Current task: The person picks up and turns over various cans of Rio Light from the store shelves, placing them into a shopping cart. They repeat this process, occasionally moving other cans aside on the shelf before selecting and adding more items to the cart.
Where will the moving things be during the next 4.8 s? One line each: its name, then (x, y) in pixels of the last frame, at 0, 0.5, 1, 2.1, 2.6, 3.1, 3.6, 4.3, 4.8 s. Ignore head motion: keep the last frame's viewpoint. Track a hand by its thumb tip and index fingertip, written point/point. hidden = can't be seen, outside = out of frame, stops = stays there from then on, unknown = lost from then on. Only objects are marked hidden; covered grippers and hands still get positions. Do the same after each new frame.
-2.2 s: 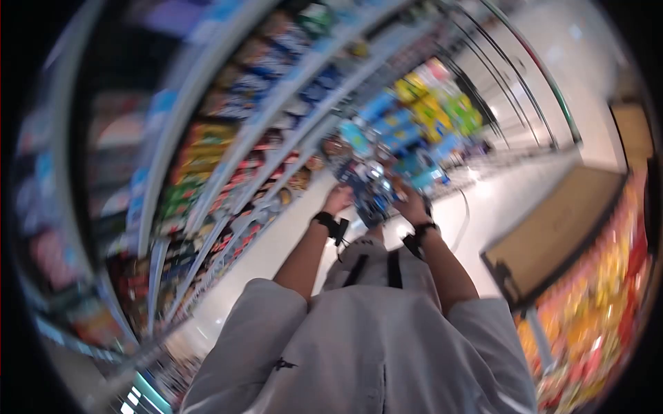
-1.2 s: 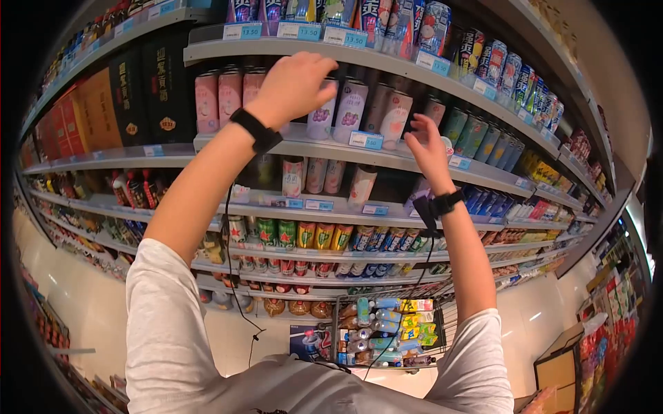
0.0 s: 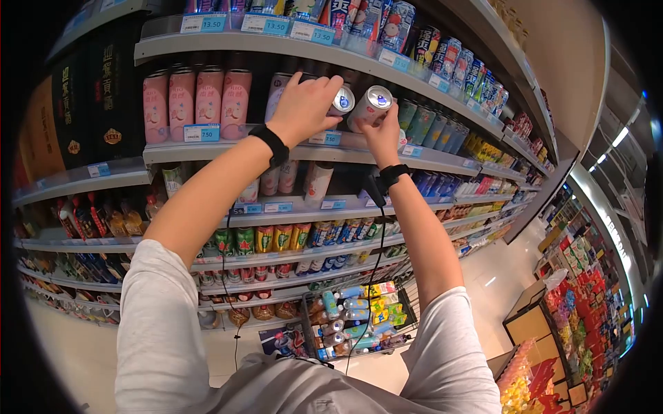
purple grape Rio Light can: (336, 103) (356, 223) (374, 321) (377, 330) (376, 329) (368, 329) (368, 334) (367, 334) (361, 337)
pale peach Rio Light can: (370, 110) (412, 228) (417, 319) (413, 328) (416, 328) (415, 331) stops
left hand: (334, 118)/(335, 86) (374, 218)/(356, 189) (382, 300)/(393, 304) (392, 315)/(396, 319) (393, 314)/(398, 318) (382, 314)/(386, 319) (385, 318)/(384, 323) (384, 321)/(385, 326) (374, 320)/(384, 324)
right hand: (357, 120)/(379, 103) (406, 244)/(414, 213) (429, 316)/(414, 310) (423, 322)/(406, 323) (426, 322)/(410, 321) (426, 324)/(410, 324) (421, 326)/(406, 328) stops

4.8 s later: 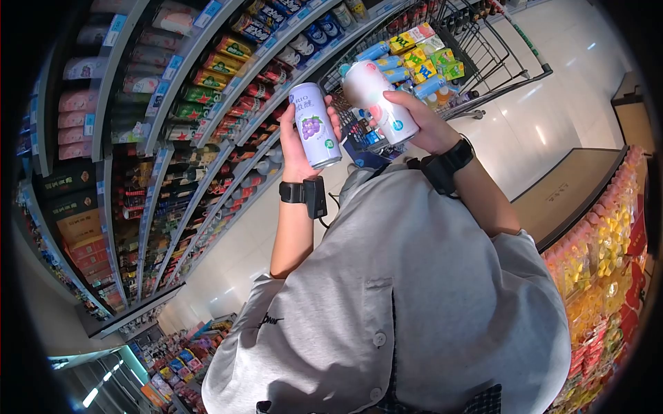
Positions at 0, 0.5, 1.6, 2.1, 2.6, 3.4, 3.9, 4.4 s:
purple grape Rio Light can: (315, 126) (307, 129) (314, 124) (336, 94) (352, 100) (354, 98) (341, 107) (327, 118)
pale peach Rio Light can: (381, 102) (381, 105) (404, 93) (374, 114) (382, 122) hidden hidden hidden
left hand: (291, 104)/(330, 97) (281, 110)/(320, 100) (311, 114)/(308, 104) (343, 105)/(337, 89) (352, 112)/(354, 96) (357, 109)/(352, 92) (312, 113)/(304, 104) (121, 183)/(119, 179)
right hand: (388, 92)/(368, 99) (389, 93)/(366, 99) (396, 107)/(400, 84) (370, 123)/(380, 106) (383, 130)/(387, 118) (385, 129)/(387, 121) (395, 125)/(396, 108) (211, 38)/(203, 31)

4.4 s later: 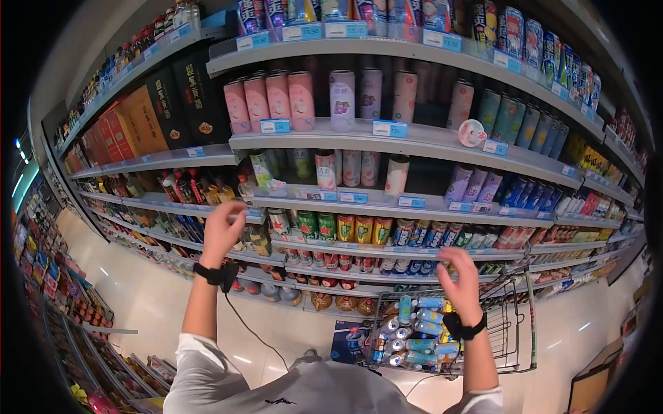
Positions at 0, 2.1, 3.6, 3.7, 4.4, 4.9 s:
purple grape Rio Light can: (342, 98) (367, 286) (310, 317) (309, 317) (306, 308) (293, 301)
pink Rio Light can: (301, 100) (269, 152) (291, 297) (291, 295) (283, 292) (268, 287)
left hand: (243, 213)/(244, 207) (266, 158)/(266, 138) (289, 276)/(304, 292) (288, 275)/(303, 290) (279, 272)/(294, 284) (262, 269)/(278, 279)
right hand: (441, 268)/(442, 258) (371, 290)/(398, 279) (309, 309)/(314, 306) (308, 308)/(313, 306) (311, 304)/(312, 299) (299, 292)/(295, 290)

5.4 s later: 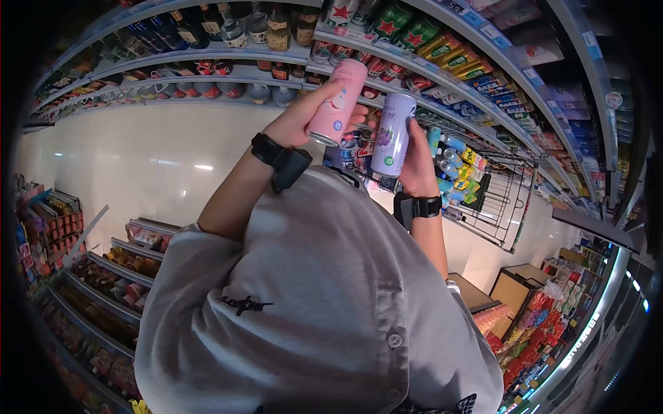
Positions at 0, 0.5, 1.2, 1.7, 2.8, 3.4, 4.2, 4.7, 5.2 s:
purple grape Rio Light can: (393, 135) (400, 127) (416, 132) (401, 122) (430, 156) (446, 195) (426, 277) (430, 185) (411, 181)
pink Rio Light can: (338, 101) (343, 99) (363, 106) (359, 107) (393, 122) (450, 174) (437, 169) (427, 168) (422, 172)
left hand: (338, 79)/(358, 93) (340, 82)/(357, 88) (362, 135)/(377, 85) (357, 96)/(368, 87) (408, 119)/(406, 109) (447, 182)/(457, 168) (432, 172)/(442, 172) (421, 169)/(431, 171) (417, 170)/(426, 173)
right hand: (412, 118)/(384, 112) (418, 114)/(391, 109) (395, 152)/(414, 111) (422, 122)/(402, 107) (420, 165)/(438, 152) (441, 202)/(453, 195) (424, 274)/(430, 281) (426, 182)/(436, 189) (406, 178)/(415, 187)

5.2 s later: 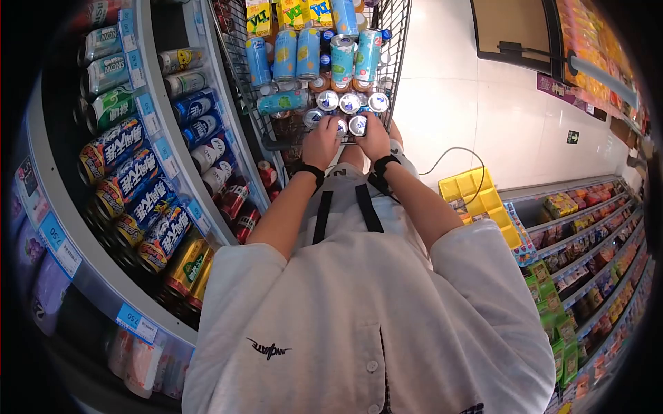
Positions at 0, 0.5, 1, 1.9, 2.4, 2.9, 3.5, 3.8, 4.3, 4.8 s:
purple grape Rio Light can: (358, 126) (373, 125) (374, 124) hidden hidden hidden hidden hidden hidden hidden
pink Rio Light can: (339, 127) (354, 126) (357, 128) hidden hidden hidden hidden hidden hidden hidden
pink Rio Light can: hidden hidden hidden outside outside outside outside outside (364, 388) (452, 287)
left hand: (340, 139)/(338, 120) (357, 137)/(353, 117) (363, 144)/(353, 114) outside outside outside outside outside outside outside
right hand: (357, 136)/(363, 115) (380, 140)/(378, 120) (377, 145)/(375, 137) (344, 337)/(336, 330) outside outside outside outside (392, 394)/(354, 381) (470, 306)/(435, 279)

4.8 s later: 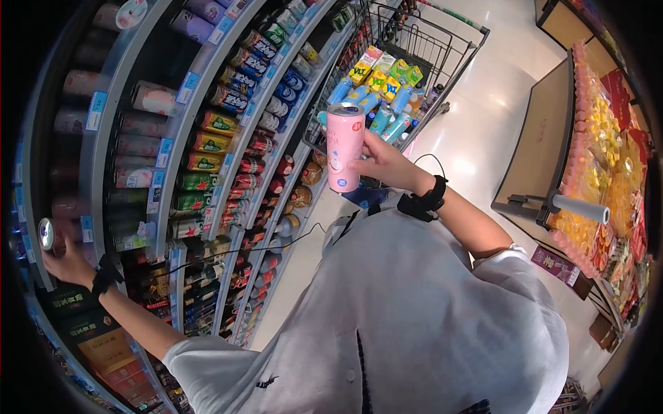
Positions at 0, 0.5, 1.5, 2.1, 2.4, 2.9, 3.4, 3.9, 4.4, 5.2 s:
pink Rio Light can: (345, 148) (326, 160) (361, 160) (341, 166) (336, 164) (376, 135) (348, 135) (343, 145) (345, 152) (343, 152)
pink Rio Light can: (58, 236) (238, 210) (310, 198) (296, 202) (297, 197) (291, 192) (282, 171) (275, 144) (317, 126) (330, 142)
left hand: (59, 230)/(43, 241) (218, 207)/(213, 192) (284, 185)/(309, 170) (269, 191)/(295, 170) (270, 189)/(296, 176) (270, 180)/(292, 169) (267, 157)/(285, 155) (267, 129)/(280, 130) (321, 125)/(312, 116) (331, 147)/(328, 135)
right hand: (349, 164)/(339, 138) (331, 169)/(328, 155) (364, 170)/(362, 155) (339, 161)/(327, 168) (338, 152)/(327, 161) (370, 141)/(371, 124) (345, 144)/(350, 125) (342, 152)/(344, 137) (350, 155)/(351, 148) (347, 161)/(348, 148)

